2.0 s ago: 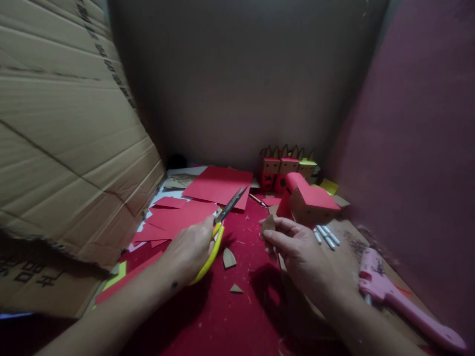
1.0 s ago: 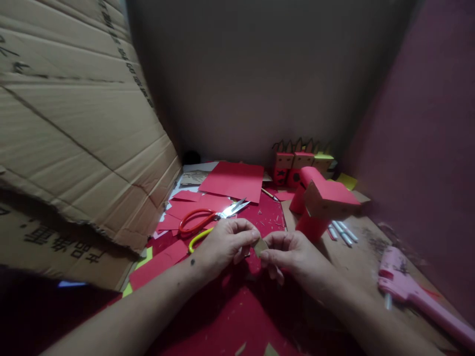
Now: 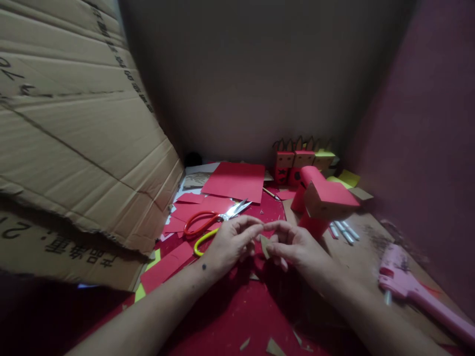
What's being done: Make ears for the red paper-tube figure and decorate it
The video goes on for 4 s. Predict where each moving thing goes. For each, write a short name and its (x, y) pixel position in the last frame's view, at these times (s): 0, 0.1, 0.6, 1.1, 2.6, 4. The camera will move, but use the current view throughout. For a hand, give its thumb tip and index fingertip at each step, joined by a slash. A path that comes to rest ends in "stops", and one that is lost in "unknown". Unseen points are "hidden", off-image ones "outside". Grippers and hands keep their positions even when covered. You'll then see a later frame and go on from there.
pointed cardboard ear piece: (265, 246) (269, 243) (281, 225) (282, 225) (269, 261) hidden
pointed cardboard ear piece: (246, 249) (246, 249) (246, 249) (246, 249) (246, 249) (253, 261)
left hand: (262, 226)/(261, 229) (254, 224)/(253, 220) (282, 337)/(289, 303) (252, 280)/(264, 270) (235, 254)/(244, 245) (251, 270)/(254, 261)
right hand: (264, 245)/(262, 235) (266, 241)/(264, 231) (280, 223)/(280, 216) (282, 225)/(282, 219) (263, 254)/(262, 247) (282, 261)/(270, 255)

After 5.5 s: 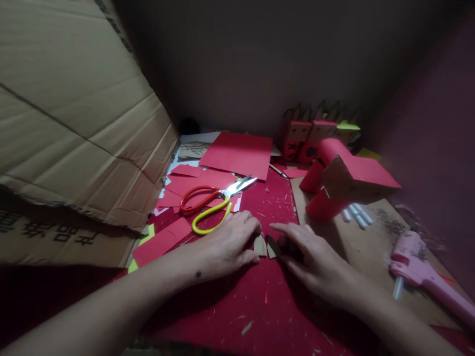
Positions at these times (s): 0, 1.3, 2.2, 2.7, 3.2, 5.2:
left hand: (260, 261)/(257, 243) (275, 227)/(264, 237) unknown
right hand: (286, 253)/(270, 230) (384, 211)/(369, 213) (344, 210)/(346, 202) (363, 200)/(359, 194) (347, 190)/(346, 182) (313, 283)/(303, 255)

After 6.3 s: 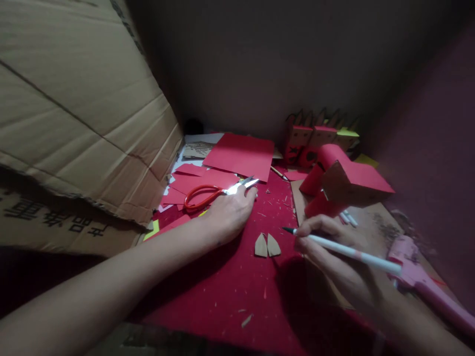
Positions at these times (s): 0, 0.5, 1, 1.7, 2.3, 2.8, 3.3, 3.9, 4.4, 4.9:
scissors with red and yellow handles: (221, 193) (221, 193) (221, 193) (221, 193) (226, 195) (222, 185) (233, 199) (252, 224) stops
pointed cardboard ear piece: (273, 246) (273, 246) (273, 246) (273, 246) (270, 239) (292, 225) (300, 206) (305, 196) (301, 199) (300, 199)
white marker pen: (345, 251) (321, 242) (322, 262) (318, 245) (314, 233) hidden hidden hidden hidden hidden
small white pen cap: (271, 215) (253, 188) stops
left hand: (246, 202)/(253, 199) (265, 255)/(276, 246) (258, 235)/(252, 244) (237, 203)/(237, 205) (224, 204)/(219, 202) (225, 196)/(216, 182) unknown
right hand: (301, 234)/(301, 236) (288, 230)/(288, 233) (306, 240)/(287, 232) (322, 239)/(310, 244) (285, 249)/(276, 249) (292, 230)/(296, 225) (300, 208)/(301, 207) (301, 202)/(307, 198) (290, 207)/(297, 202) (288, 208)/(295, 205)

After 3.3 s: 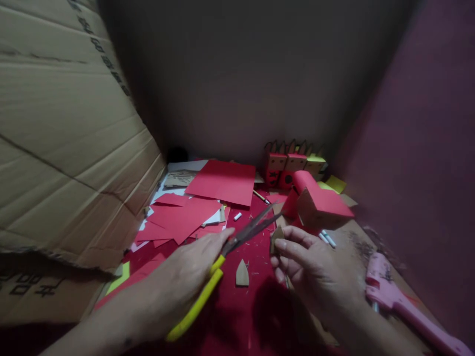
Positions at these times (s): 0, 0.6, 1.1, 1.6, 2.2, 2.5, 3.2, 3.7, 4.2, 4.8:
scissors with red and yellow handles: (215, 232) (234, 261) (235, 264) (234, 263) (234, 261) (219, 239) (204, 220) (197, 228) stops
pointed cardboard ear piece: (277, 238) (278, 230) (276, 232) (276, 231) (274, 232) (267, 236) (256, 245) (263, 250) (257, 256) (254, 261)
right hand: (275, 242)/(278, 239) (275, 236)/(281, 231) (267, 241)/(273, 235) (266, 241)/(272, 238) (266, 237)/(271, 235) (264, 238)/(270, 236) (254, 252)/(254, 240) (263, 251)/(267, 247) (267, 271)/(257, 268) (256, 259)/(255, 257)

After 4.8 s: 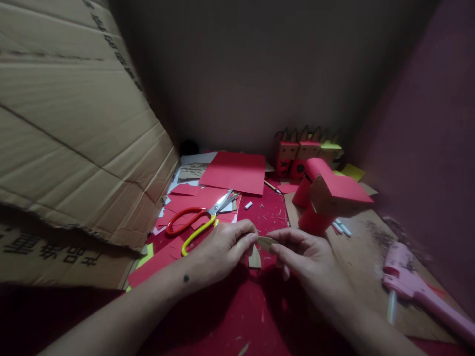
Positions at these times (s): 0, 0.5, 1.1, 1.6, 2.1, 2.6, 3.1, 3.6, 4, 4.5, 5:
pointed cardboard ear piece: (265, 243) (267, 250) (271, 258) (277, 283) (273, 272) (275, 266) (272, 267) (267, 267) (265, 267) (266, 259) (273, 263)
left hand: (259, 237)/(253, 251) (256, 226)/(252, 240) (260, 271)/(256, 255) (254, 269)/(249, 253) (250, 265)/(247, 252) (252, 268)/(248, 255) (253, 277)/(249, 258) (250, 272)/(245, 259) (253, 268)/(251, 255) (259, 258)/(260, 262) (252, 240)/(259, 241)
right hand: (267, 242)/(266, 241) (269, 250)/(270, 244) (280, 255)/(274, 251) (284, 262)/(282, 265) (288, 270)/(283, 276) (291, 263)/(269, 256) (287, 269)/(280, 273) (281, 273)/(279, 277) (271, 274)/(275, 272) (264, 259)/(270, 260) (271, 258)/(274, 252)

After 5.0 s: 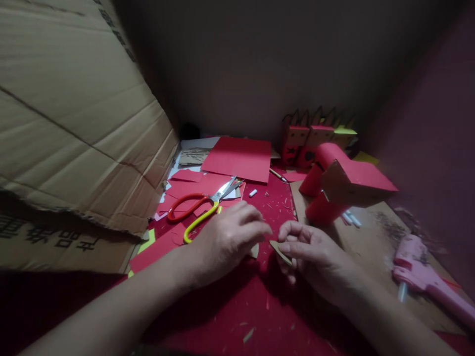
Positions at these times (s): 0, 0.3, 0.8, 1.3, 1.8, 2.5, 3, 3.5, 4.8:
scissors with red and yellow handles: (213, 200) (213, 200) (206, 201) (224, 224) (251, 261) (247, 260) (247, 263) (208, 198) (212, 198)
pointed cardboard ear piece: (281, 252) (284, 243) (288, 234) (299, 220) (301, 224) (291, 231) (286, 232) (277, 243) (277, 247)
left hand: (258, 228)/(265, 229) (211, 210)/(201, 206) (201, 212)/(197, 200) unknown
right hand: (279, 247)/(281, 241) (280, 238)/(274, 227) (290, 232)/(292, 230) (303, 218)/(307, 216) (297, 229)/(304, 224) (291, 229)/(300, 226) (287, 228)/(296, 226) (278, 241)/(278, 238) (273, 246)/(277, 230)

